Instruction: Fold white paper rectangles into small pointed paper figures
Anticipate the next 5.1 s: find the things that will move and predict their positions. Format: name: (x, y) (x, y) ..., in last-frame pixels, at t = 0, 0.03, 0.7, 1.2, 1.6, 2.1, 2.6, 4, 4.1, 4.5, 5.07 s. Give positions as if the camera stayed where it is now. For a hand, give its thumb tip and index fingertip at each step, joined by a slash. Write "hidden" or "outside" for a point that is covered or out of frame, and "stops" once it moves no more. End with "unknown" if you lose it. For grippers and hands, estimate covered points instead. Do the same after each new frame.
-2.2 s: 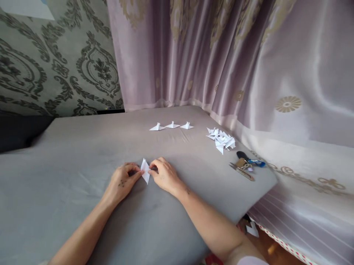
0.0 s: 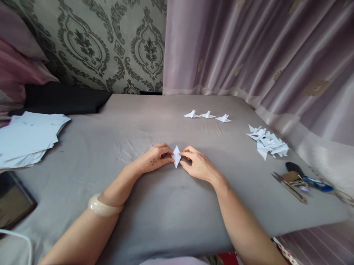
white folded paper figure: (176, 157) (176, 157) (176, 156) (177, 157) (176, 156) (176, 156) (176, 156) (181, 149) stops
left hand: (175, 160)/(174, 156) (175, 160)/(174, 156) (172, 157)/(172, 158) (172, 156)/(173, 158) (172, 153)/(172, 157) (172, 152)/(171, 156) (172, 153)/(169, 158) (180, 151)/(176, 152) (180, 150)/(176, 148) (181, 149)/(179, 152) (180, 147)/(178, 153)
right hand: (182, 161)/(177, 157) (182, 161)/(177, 157) (181, 159)/(177, 157) (185, 160)/(180, 157) (183, 154)/(181, 158) (182, 153)/(183, 158) (181, 153)/(182, 157) (182, 150)/(179, 148) (182, 149)/(179, 149) (184, 148)/(181, 150) (185, 147)/(183, 152)

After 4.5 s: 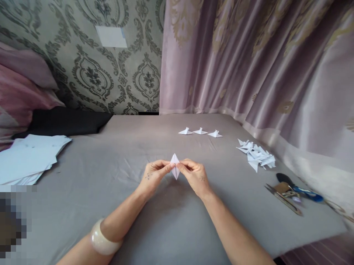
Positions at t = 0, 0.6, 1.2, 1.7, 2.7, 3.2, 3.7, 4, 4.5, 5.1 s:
white folded paper figure: (175, 166) (175, 166) (176, 165) (179, 172) (174, 159) (178, 165) (176, 165) stops
left hand: (175, 164)/(174, 167) (174, 162)/(173, 168) (175, 167)/(174, 170) (179, 170)/(176, 175) (174, 162)/(175, 165) (176, 167)/(176, 164) (174, 165)/(174, 166) (176, 166)/(174, 167) (176, 167)/(172, 168) (175, 163)/(175, 166)

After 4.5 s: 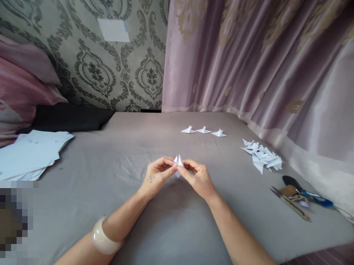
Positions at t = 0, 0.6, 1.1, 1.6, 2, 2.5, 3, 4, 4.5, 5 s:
white folded paper figure: (178, 164) (177, 164) (173, 162) (172, 161) (172, 160) (177, 168) (180, 167) (178, 171) (178, 170) (178, 176)
left hand: (179, 167)/(174, 168) (177, 163)/(177, 166) (175, 159)/(175, 164) (174, 159)/(175, 163) (173, 158)/(176, 162) (180, 164)/(182, 168) (182, 170)/(180, 164) (177, 166)/(177, 170) (177, 166)/(175, 170) (183, 176)/(183, 178)
right hand: (178, 168)/(176, 166) (178, 165)/(178, 164) (181, 163)/(178, 165) (176, 168)/(177, 171) (174, 170)/(176, 174) (179, 165)/(178, 164) (184, 164)/(183, 166) (185, 167)/(182, 169) (184, 166)/(185, 166) (184, 168)/(185, 165)

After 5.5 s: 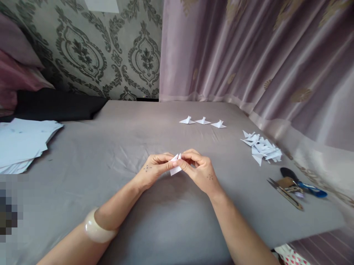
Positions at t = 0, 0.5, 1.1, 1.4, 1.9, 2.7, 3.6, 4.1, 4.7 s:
left hand: (179, 163)/(181, 163) (178, 157)/(178, 160) (176, 161)/(173, 160) (170, 160)/(169, 158) (165, 163)/(172, 162) (168, 161)/(169, 163) (169, 159)/(168, 162) (168, 158)/(166, 162) (167, 159)/(169, 160)
right hand: (177, 162)/(177, 162) (182, 152)/(177, 156) (176, 159)/(177, 164) (175, 160)/(176, 164) (179, 165)/(172, 162) (180, 162)/(174, 162) (177, 160)/(176, 163) stops

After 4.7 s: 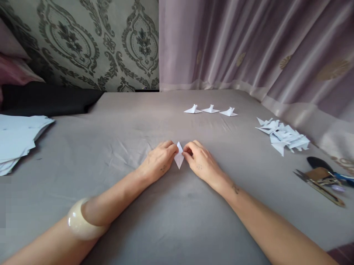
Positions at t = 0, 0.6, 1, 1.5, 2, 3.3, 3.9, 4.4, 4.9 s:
white folded paper figure: (179, 155) (179, 155) (179, 153) (179, 152) (178, 153) (187, 146) (185, 151) (181, 151) (181, 150)
left hand: (173, 153)/(176, 154) (163, 163)/(171, 165) (182, 162)/(174, 161) (179, 161)/(174, 159) (177, 156)/(171, 157) (184, 151)/(180, 145) (178, 149)/(181, 150) (178, 156)/(178, 157) (178, 152)/(177, 157)
right hand: (185, 153)/(184, 154) (194, 161)/(182, 159) (198, 159)/(186, 156) (196, 159)/(187, 151) (187, 163)/(179, 159) (186, 151)/(184, 150) (194, 150)/(187, 150) (190, 156)/(184, 157) (187, 151)/(186, 155)

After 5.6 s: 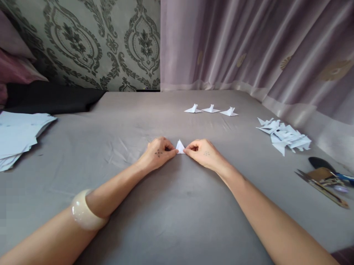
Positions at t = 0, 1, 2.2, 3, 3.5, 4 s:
left hand: (178, 151)/(173, 156) (176, 154)/(182, 156) (180, 153)/(179, 154) (188, 151)/(190, 152) (187, 152)/(191, 147) (187, 155)/(191, 151)
right hand: (185, 150)/(186, 154) (189, 152)/(182, 151) (188, 154)/(189, 144) (197, 153)/(194, 148) (192, 154)/(189, 153) (189, 155)/(193, 158)

